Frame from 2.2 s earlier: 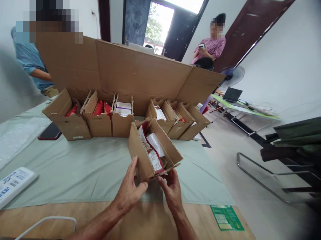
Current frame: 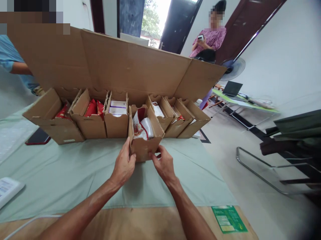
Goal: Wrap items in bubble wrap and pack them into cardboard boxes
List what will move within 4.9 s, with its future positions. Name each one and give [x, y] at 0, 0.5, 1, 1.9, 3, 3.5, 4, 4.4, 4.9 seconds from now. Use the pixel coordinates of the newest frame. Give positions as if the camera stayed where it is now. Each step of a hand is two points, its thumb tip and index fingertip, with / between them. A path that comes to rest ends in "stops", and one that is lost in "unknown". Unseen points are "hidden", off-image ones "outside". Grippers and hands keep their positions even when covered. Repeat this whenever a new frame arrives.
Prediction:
cardboard box with white wrapped items and dark red pouch: [144, 135] [143, 122] [140, 106] stops
cardboard box with white and purple packs: [117, 115] [117, 115] [117, 115] [116, 115] [139, 139] stops
bubble wrap sheet: [11, 137] [11, 137] [11, 137] [11, 137] [11, 137] [11, 137] outside outside [89, 190]
left hand: [135, 153]/[132, 135] [135, 141]/[132, 132] [138, 142]/[135, 129] [109, 199]/[117, 184] [111, 186]/[113, 166] unknown
right hand: [151, 152]/[152, 147] [148, 144]/[146, 139] [161, 124]/[162, 116] [117, 122]/[116, 122] [155, 165]/[155, 162] [149, 166]/[150, 164] [149, 166]/[150, 164] [128, 177]/[128, 171] [108, 171]/[112, 168]

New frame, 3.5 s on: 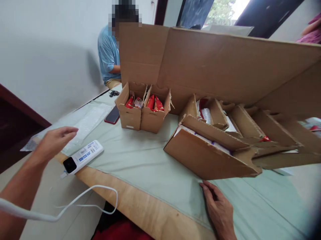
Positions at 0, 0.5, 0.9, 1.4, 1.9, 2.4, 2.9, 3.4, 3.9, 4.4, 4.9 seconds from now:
bubble wrap sheet: [85, 127] [85, 124] [103, 143] [151, 187] [167, 212] [175, 215] [189, 239] outside [189, 209] [186, 207] [215, 205]
right hand: [204, 185]/[201, 182] [204, 186]/[201, 182] [185, 188]/[182, 180] [166, 172]/[165, 170] [206, 220]/[204, 217] [198, 194]/[198, 189] [231, 238]/outside [262, 238]/outside [205, 213]/[213, 194] [223, 207]/[222, 198] outside

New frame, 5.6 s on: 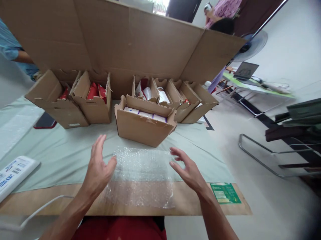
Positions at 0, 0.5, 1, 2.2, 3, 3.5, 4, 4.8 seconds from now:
bubble wrap sheet: [140, 177] [140, 177] [139, 177] [142, 169] [144, 171] [160, 96] [149, 110] [148, 110]
left hand: [112, 154]/[105, 135] [131, 137]/[121, 118] [128, 179]/[131, 164] [115, 171]/[114, 172] [117, 172]/[117, 158] [122, 119]/[126, 108] [136, 110]/[125, 120] [113, 103]/[109, 97]
right hand: [171, 160]/[170, 148] [161, 131]/[160, 127] [149, 176]/[147, 164] [170, 165]/[168, 164] [168, 181]/[168, 164] [193, 118]/[187, 110] [172, 115]/[165, 117] [189, 110]/[185, 112]

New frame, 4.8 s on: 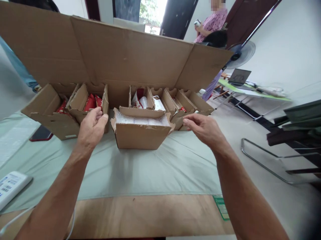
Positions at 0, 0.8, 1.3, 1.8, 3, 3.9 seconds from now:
cardboard box with white and purple packs: [142, 130] [146, 141] [148, 150] [100, 149] [115, 110] [105, 102]
bubble wrap sheet: [142, 120] [145, 135] [151, 140] [107, 141] [117, 102] [113, 96]
left hand: [106, 115]/[103, 108] [124, 143]/[115, 129] [124, 162]/[107, 129] [114, 205]/[91, 175] [129, 141]/[126, 126] [108, 189]/[105, 172]
right hand: [183, 120]/[179, 121] [173, 145]/[173, 133] [182, 151]/[184, 134] [127, 119]/[132, 110] [137, 130]/[133, 128] [96, 112]/[94, 111]

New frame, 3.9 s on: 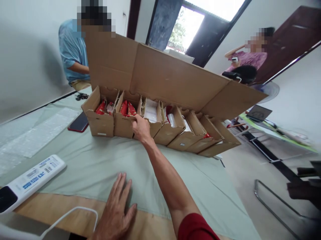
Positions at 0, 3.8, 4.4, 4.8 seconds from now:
cardboard box with red snack packets: [126, 115] [162, 147] stops
bubble wrap sheet: [38, 133] [135, 186] [131, 224] [139, 211]
right hand: [133, 121]/[131, 119] [147, 184]/[152, 189] [173, 210]/[169, 223] [181, 226]/[175, 239]

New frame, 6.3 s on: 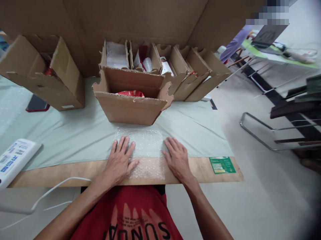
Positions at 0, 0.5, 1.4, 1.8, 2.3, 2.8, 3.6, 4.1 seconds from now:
bubble wrap sheet: [142, 155] [138, 155] [143, 146] [140, 146] [146, 153] [141, 150] [132, 151] [129, 145]
left hand: [135, 158]/[133, 143] [125, 160]/[128, 149] [118, 147]/[117, 138] [118, 145]/[117, 147] [120, 148]/[123, 139] [116, 150]/[122, 149] [122, 168]/[129, 162] [119, 156]/[121, 147]
right hand: [163, 152]/[161, 143] [164, 166]/[157, 165] [163, 143]/[165, 136] [159, 141]/[160, 142] [165, 154]/[165, 143] [161, 150]/[157, 149] [147, 176]/[146, 157] [138, 162]/[131, 156]

